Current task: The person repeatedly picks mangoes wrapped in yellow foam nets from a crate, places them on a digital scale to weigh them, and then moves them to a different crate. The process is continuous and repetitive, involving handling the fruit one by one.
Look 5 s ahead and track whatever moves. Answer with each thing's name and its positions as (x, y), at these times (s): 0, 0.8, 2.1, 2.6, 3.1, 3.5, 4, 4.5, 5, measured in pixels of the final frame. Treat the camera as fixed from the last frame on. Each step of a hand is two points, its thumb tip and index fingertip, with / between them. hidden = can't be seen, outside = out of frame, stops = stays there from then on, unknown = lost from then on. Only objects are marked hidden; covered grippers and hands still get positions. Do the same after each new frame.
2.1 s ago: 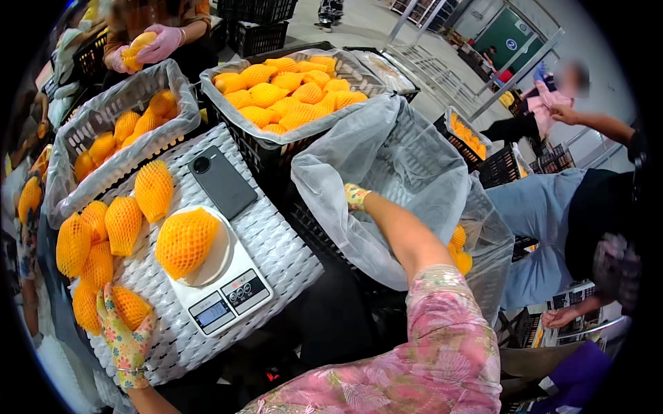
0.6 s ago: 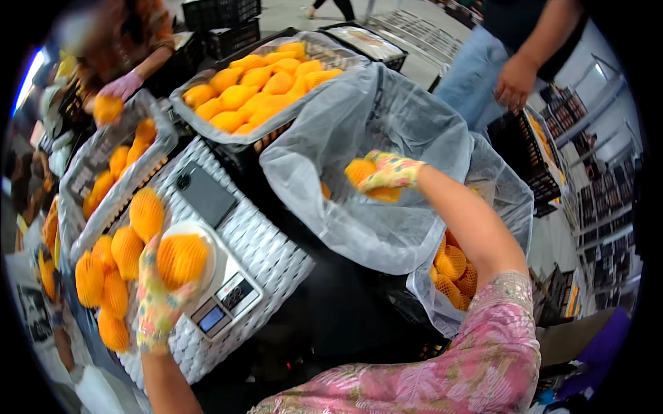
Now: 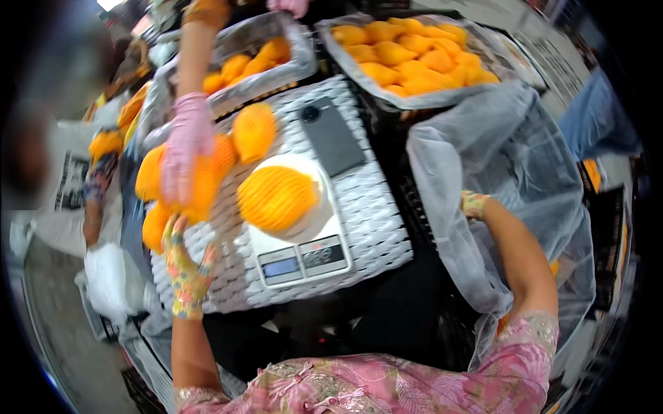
mango in yellow foam net: hidden (209, 188) (268, 211) stops
translucent white crate liner: (497, 181) (497, 181) (497, 181) (488, 194) (502, 203) (507, 199) (497, 182) (499, 186) (485, 181)
left hand: (207, 250)/(176, 219) (228, 203)/(193, 179) (213, 252)/(183, 219) (296, 298)/(295, 283) (454, 287)/(470, 277) (478, 277)/(482, 268) (486, 244)/(479, 242) (456, 306)/(480, 298) (426, 332)/(438, 320)
right hand: (448, 205)/(454, 195) (269, 225)/(249, 166) (457, 229)/(456, 221) (514, 262)/(515, 241) (507, 280)/(509, 271) (509, 276)/(509, 273) (490, 266)/(497, 264) (480, 304)/(481, 300) (478, 278)/(483, 267)

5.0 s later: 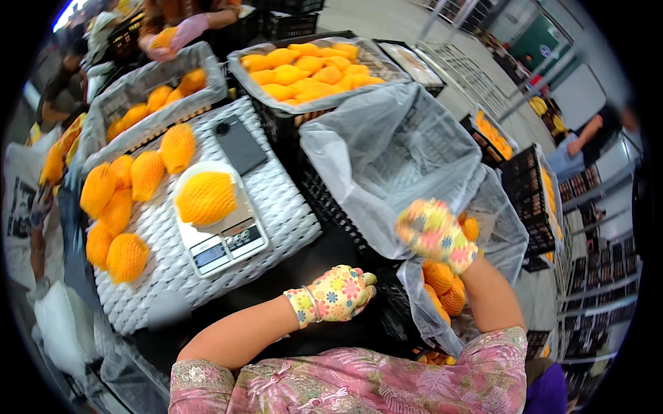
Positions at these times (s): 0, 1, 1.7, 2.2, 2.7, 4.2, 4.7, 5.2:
mango in yellow foam net: (205, 198) (192, 202) (384, 153) (351, 160) hidden (357, 163) stops
mango in yellow foam net: (126, 258) (137, 251) (204, 191) (202, 191) (202, 191) (474, 228) hidden hidden
mango in yellow foam net: hidden hidden hidden hidden (148, 205) (195, 195) (214, 195) (220, 199)
left hand: (364, 300)/(373, 288) (146, 276)/(118, 236) (212, 218)/(189, 164) (150, 247)/(125, 217) (156, 231)/(134, 199) (190, 221)/(171, 173) (149, 251)/(125, 221) (149, 246)/(118, 225)
right hand: (396, 236)/(400, 229) (217, 217)/(198, 171) (370, 144)/(371, 152) (339, 171)/(349, 155) (328, 114)/(328, 92) (464, 234)/(483, 221) (489, 179)/(495, 173) (240, 205)/(188, 179)

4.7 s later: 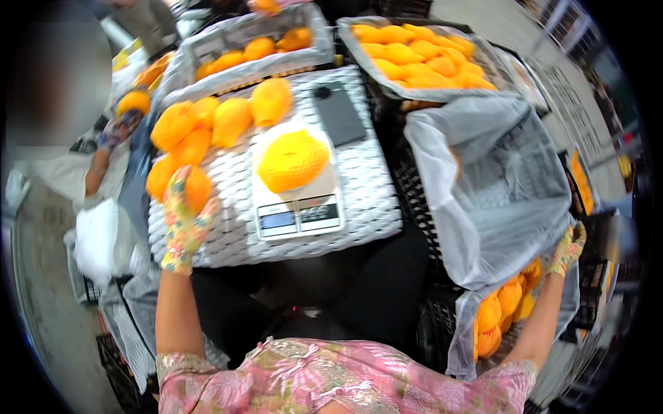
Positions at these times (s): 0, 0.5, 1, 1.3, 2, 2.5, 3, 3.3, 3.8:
mango in yellow foam net: (293, 160) (299, 166) (341, 143) (517, 156) hidden hidden hidden (452, 199) (452, 199)
mango in yellow foam net: (192, 189) (205, 185) (215, 172) (273, 165) (280, 176) (303, 167) (350, 145) (563, 281) (519, 300)
mango in yellow foam net: hidden hidden hidden hidden (189, 195) (199, 191) (236, 169) (269, 161) (252, 158)
left hand: (210, 202)/(190, 168) (211, 195)/(183, 168) (221, 196)/(199, 147) (287, 195)/(285, 128) (199, 203)/(176, 172) (210, 210)/(183, 173) (237, 193)/(228, 137) (272, 184)/(273, 126) (203, 192)/(180, 151)
right hand: (565, 223)/(573, 218) (319, 178)/(268, 139) (344, 172)/(330, 116) (513, 157)/(506, 139) (456, 178)/(467, 167) (306, 198)/(271, 136) (360, 186)/(356, 112) (555, 294)/(568, 265) (497, 327)/(513, 301)

